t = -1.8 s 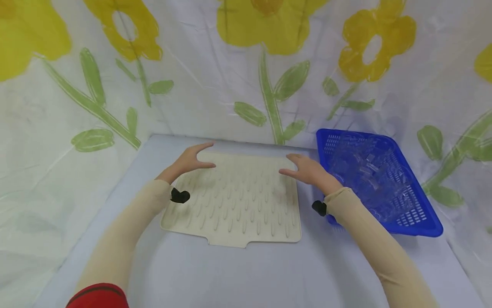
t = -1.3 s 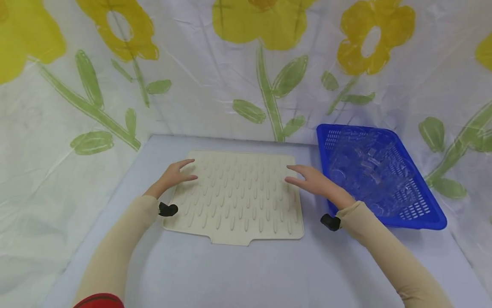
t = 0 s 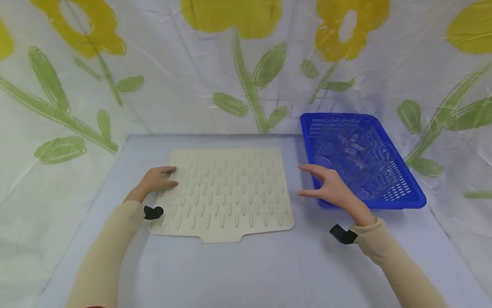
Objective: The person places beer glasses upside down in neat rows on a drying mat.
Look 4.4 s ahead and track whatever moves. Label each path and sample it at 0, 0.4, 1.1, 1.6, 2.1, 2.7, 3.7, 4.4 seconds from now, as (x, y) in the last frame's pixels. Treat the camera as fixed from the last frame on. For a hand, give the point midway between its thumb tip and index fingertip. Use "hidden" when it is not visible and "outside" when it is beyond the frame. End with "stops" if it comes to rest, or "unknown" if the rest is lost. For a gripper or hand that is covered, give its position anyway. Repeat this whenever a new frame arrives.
clear glass beer mug: (345, 174) (345, 174) (345, 174) (345, 174) (345, 174) (344, 175) (346, 170) (344, 162)
right hand: (296, 180) (326, 172) (351, 166) (349, 167) (344, 171) (344, 170) (352, 159) (345, 151)

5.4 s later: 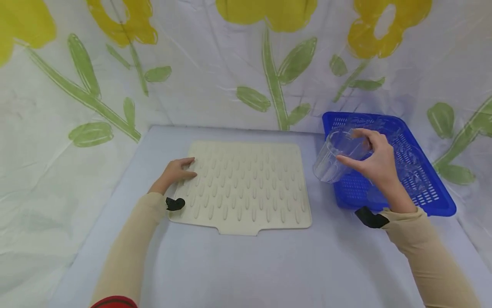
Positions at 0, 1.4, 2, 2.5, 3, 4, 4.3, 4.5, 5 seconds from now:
clear glass beer mug: (340, 156) (259, 166) (254, 165) (252, 163) (253, 162) (257, 165) (256, 166) (255, 167) (255, 170)
left hand: (192, 166) (191, 168) (202, 155) (229, 170) (236, 174) (232, 173) (230, 170) (230, 168) (234, 164)
right hand: (342, 146) (264, 154) (263, 155) (266, 152) (269, 153) (277, 161) (275, 167) (276, 166) (273, 174)

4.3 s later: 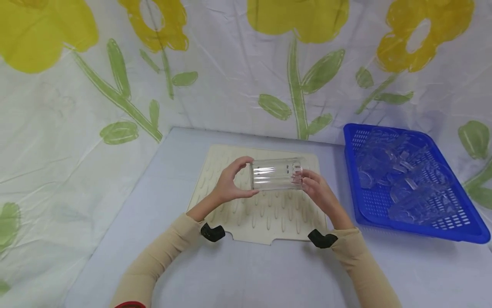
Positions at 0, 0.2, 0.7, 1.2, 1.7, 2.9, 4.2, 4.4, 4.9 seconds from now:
clear glass beer mug: (277, 174) (275, 174) (275, 177) (273, 179) (271, 178) (265, 177) (233, 145) (230, 144) (227, 142)
left hand: (251, 176) (251, 174) (255, 170) (259, 168) (265, 167) (261, 163) (231, 128) (228, 127) (224, 127)
right hand: (295, 176) (296, 175) (292, 182) (287, 191) (283, 193) (276, 192) (288, 205) (291, 207) (293, 212)

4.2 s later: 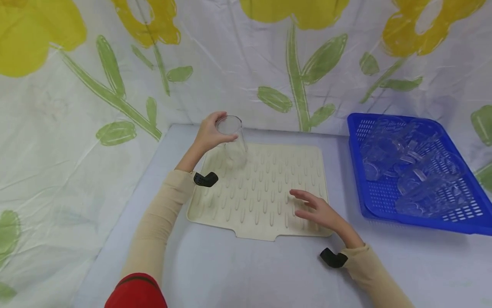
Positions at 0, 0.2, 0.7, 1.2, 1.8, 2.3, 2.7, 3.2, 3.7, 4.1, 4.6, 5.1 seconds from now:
clear glass beer mug: (232, 141) (229, 140) (225, 139) (221, 140) stops
left hand: (229, 124) (226, 123) (222, 124) (216, 126) (215, 126) (215, 127) (215, 124) (213, 123) (208, 127) (209, 128) stops
right hand: (291, 201) (293, 204) (296, 208) (295, 211) (298, 212) (298, 212) (301, 215) (305, 221) (317, 215) (342, 201) (393, 190) (450, 180)

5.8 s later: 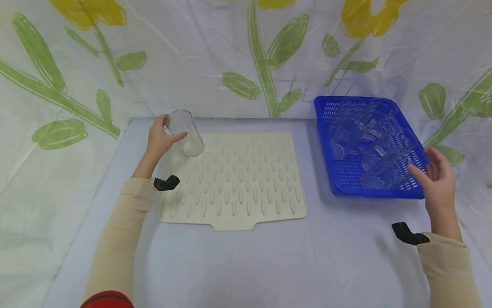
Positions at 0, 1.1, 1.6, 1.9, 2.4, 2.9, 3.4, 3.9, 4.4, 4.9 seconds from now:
clear glass beer mug: (386, 172) (386, 172) (386, 172) (389, 173) (390, 172) (399, 169) (398, 164) (398, 160) (391, 157) (382, 153)
right hand: (417, 156) (403, 163) (403, 162) (402, 164) (404, 165) (412, 159) (413, 154) (411, 150) (401, 146) (394, 145)

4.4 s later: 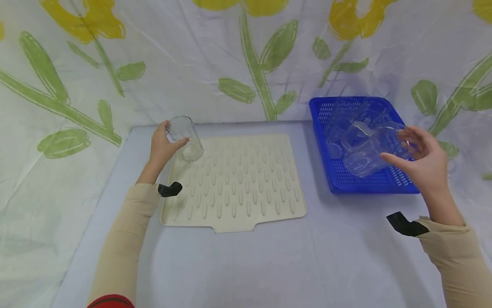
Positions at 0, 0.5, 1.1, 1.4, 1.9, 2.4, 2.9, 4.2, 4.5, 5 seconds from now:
clear glass beer mug: (376, 151) (366, 147) (345, 144) (330, 141) (304, 144) (281, 152) (273, 158) (262, 165) (260, 167) (257, 170)
left hand: (174, 130) (172, 127) (184, 123) (215, 136) (241, 157) (253, 165) (254, 168) (236, 168) (235, 167) (231, 163)
right hand: (391, 142) (384, 141) (366, 135) (352, 132) (326, 132) (303, 139) (299, 143) (283, 163) (280, 168) (277, 177)

